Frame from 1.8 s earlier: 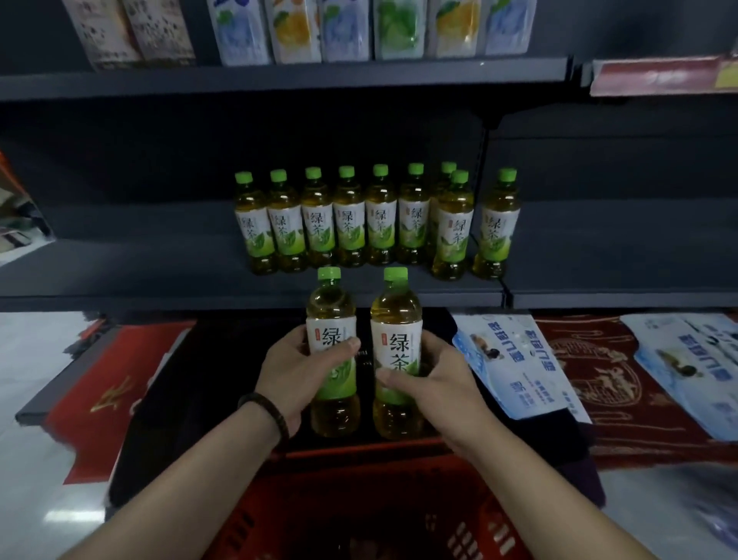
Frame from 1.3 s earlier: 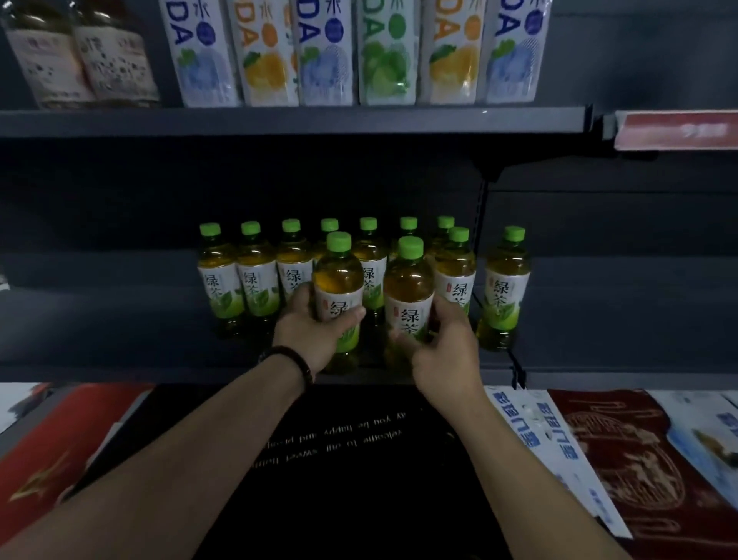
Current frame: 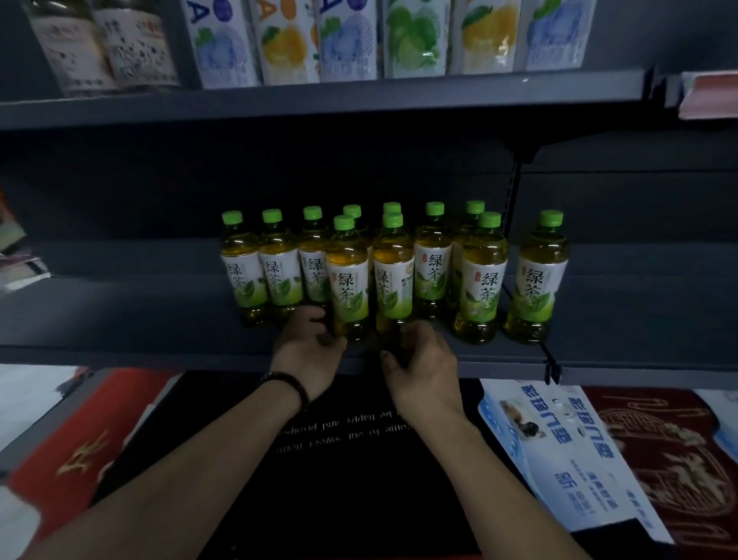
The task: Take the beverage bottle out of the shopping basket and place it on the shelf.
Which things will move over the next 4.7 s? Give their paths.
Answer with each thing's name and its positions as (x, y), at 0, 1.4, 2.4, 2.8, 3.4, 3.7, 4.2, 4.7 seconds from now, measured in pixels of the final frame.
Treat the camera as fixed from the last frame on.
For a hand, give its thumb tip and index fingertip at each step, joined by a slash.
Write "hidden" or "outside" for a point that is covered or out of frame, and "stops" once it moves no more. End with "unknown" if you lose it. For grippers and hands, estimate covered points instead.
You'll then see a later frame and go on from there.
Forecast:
green tea bottle: hidden outside outside outside outside outside outside (167, 500)
left hand: (346, 338)/(328, 317) outside outside outside outside outside outside/(304, 554) (186, 504)/(227, 457)
right hand: (385, 354)/(398, 332) outside outside unknown

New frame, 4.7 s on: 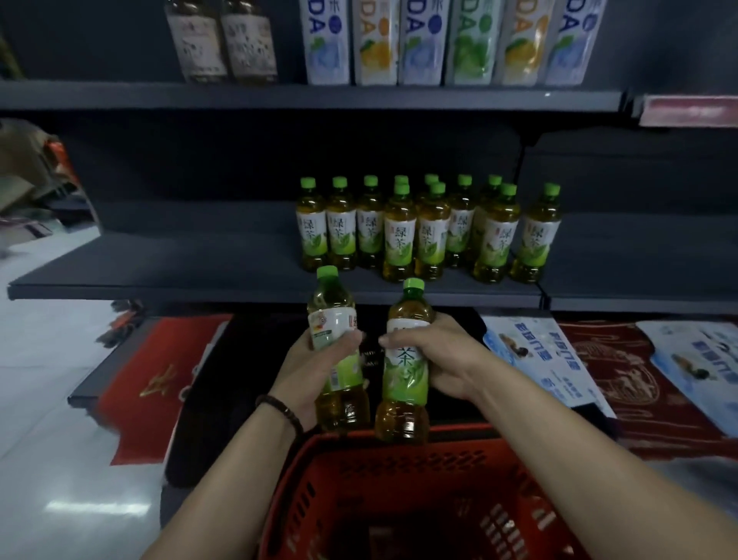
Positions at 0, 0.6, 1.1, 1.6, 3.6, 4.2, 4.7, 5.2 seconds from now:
green tea bottle: (337, 349) (288, 251) (293, 235) (301, 231) hidden (301, 231) stops
green tea bottle: (406, 360) (352, 262) (338, 233) (336, 230) hidden (338, 233) stops
green tea bottle: hidden hidden hidden hidden outside (403, 538) (357, 437) (238, 263)
green tea bottle: hidden hidden hidden hidden outside (438, 536) (413, 458) (308, 269)
left hand: (365, 339)/(356, 334) (315, 248)/(290, 239) (314, 244)/(290, 229) (320, 267)/(296, 240) outside outside/(406, 544) (365, 456)/(358, 441) (256, 281)/(239, 263)
right hand: (379, 346)/(388, 333) (330, 259)/(350, 242) (321, 232)/(354, 206) (328, 267)/(350, 247) outside outside/(436, 552) (402, 510)/(398, 472) (295, 290)/(311, 259)

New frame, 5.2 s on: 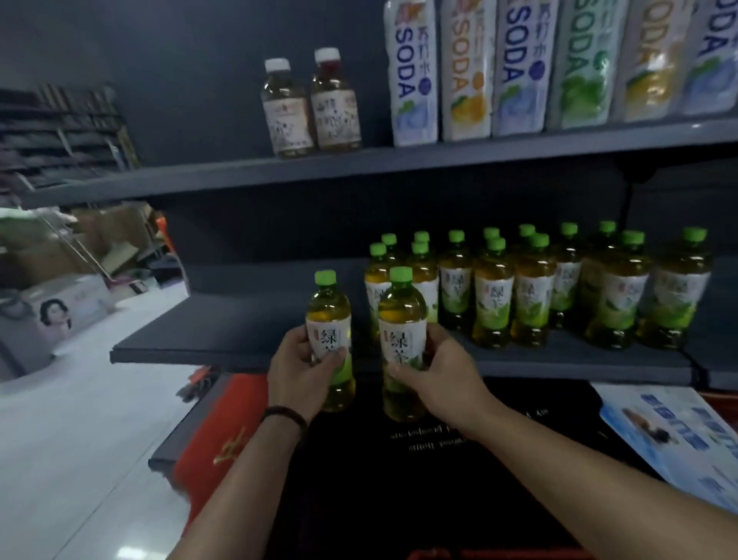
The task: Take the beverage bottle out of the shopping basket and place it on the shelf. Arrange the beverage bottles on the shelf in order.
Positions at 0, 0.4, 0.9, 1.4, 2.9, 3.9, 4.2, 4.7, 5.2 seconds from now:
green tea bottle: (330, 341) (286, 312) (295, 297) (297, 297) hidden (298, 296) stops
green tea bottle: (402, 343) (337, 299) stops
green tea bottle: (620, 291) (620, 291) hidden hidden (615, 287) (571, 292) (567, 290) (572, 289) (572, 305)
green tea bottle: (677, 289) hidden hidden hidden (679, 283) (618, 287) (614, 285) (615, 285) (609, 315)
left hand: (343, 355)/(325, 335) (295, 314)/(287, 308) (304, 309)/(282, 287) (299, 314)/(290, 294) (648, 318)/(590, 303) (597, 324)/(566, 319) (588, 322)/(567, 319) (589, 324)/(564, 322) (542, 325)/(526, 303)
right hand: (390, 369)/(403, 331) (331, 321)/(338, 297) (330, 316)/(346, 299) (332, 325)/(348, 309) (670, 321)/(698, 305) (620, 321)/(629, 307) (619, 319)/(628, 306) (622, 320)/(632, 310) (561, 263)/(567, 245)

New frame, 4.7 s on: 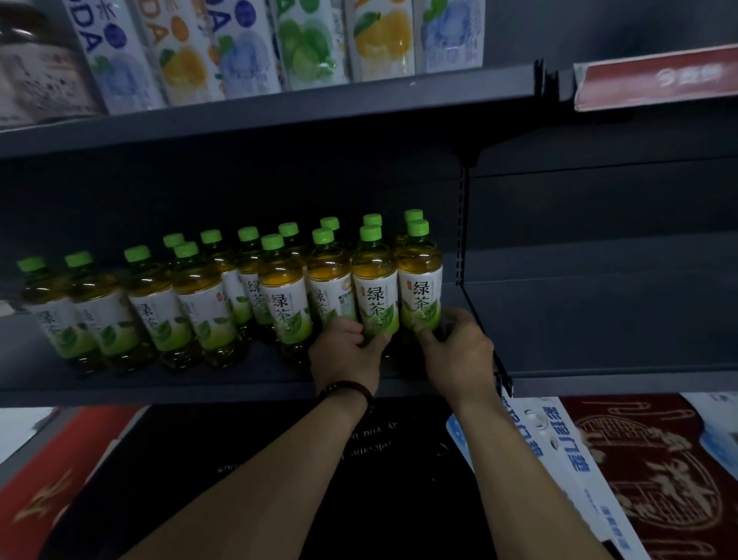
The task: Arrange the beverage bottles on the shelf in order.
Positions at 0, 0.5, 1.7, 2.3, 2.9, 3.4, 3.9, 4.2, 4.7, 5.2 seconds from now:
green tea bottle: (332, 291) (332, 291) (333, 297) (334, 306) stops
green tea bottle: (159, 309) (159, 309) (159, 309) (159, 309) (159, 309) (159, 309) (159, 309) (159, 309) (154, 307) (188, 308)
green tea bottle: (205, 306) (205, 306) (205, 306) (205, 306) (203, 300) (214, 308) (242, 304) (244, 303) (241, 310) (238, 316)
green tea bottle: (376, 291) (376, 315) stops
green tea bottle: (420, 285) (415, 323) stops
left hand: (389, 332)/(363, 332) (313, 341)/(294, 314) (349, 368)/(320, 308) (293, 339)/(282, 310) (241, 343)/(223, 325) (211, 341)/(208, 318) (237, 335)/(234, 319) (238, 333)/(234, 320) (151, 327)/(152, 310) (193, 331)/(193, 308)
right hand: (422, 326)/(442, 313) (321, 263)/(334, 241) (312, 237)/(320, 224) (264, 248)/(281, 228) (209, 250)/(225, 225) (172, 258)/(194, 239) (214, 256)/(225, 234) (214, 254)/(226, 235) (113, 261)/(139, 237) (154, 256)/(183, 239)

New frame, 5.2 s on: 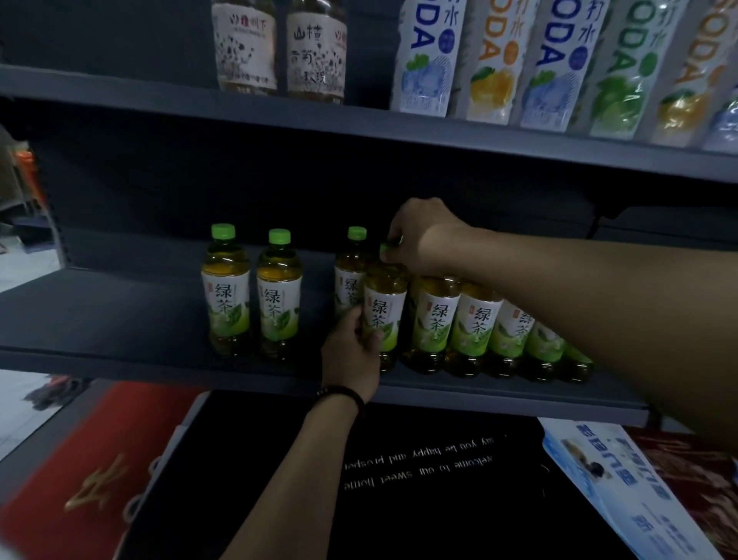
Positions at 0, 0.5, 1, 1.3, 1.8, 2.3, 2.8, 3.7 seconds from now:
green tea bottle: (226, 292) (226, 292) (226, 292) (226, 292) (226, 292) (228, 288) (239, 289) (313, 300)
green tea bottle: (279, 296) (279, 296) (279, 292) (299, 296) (350, 295) (350, 312) stops
left hand: (377, 329)/(368, 305) (394, 331)/(380, 303) (283, 311)/(257, 288) (294, 315)/(277, 290) (347, 326)/(332, 292) (260, 305)/(245, 290) (231, 316)/(224, 285) (301, 325)/(293, 292)
right hand: (380, 252)/(395, 238) (404, 252)/(413, 248) (285, 258)/(280, 215) (305, 269)/(300, 233) (386, 266)/(355, 240) (320, 275)/(297, 237) (257, 272)/(229, 215) (338, 266)/(307, 234)

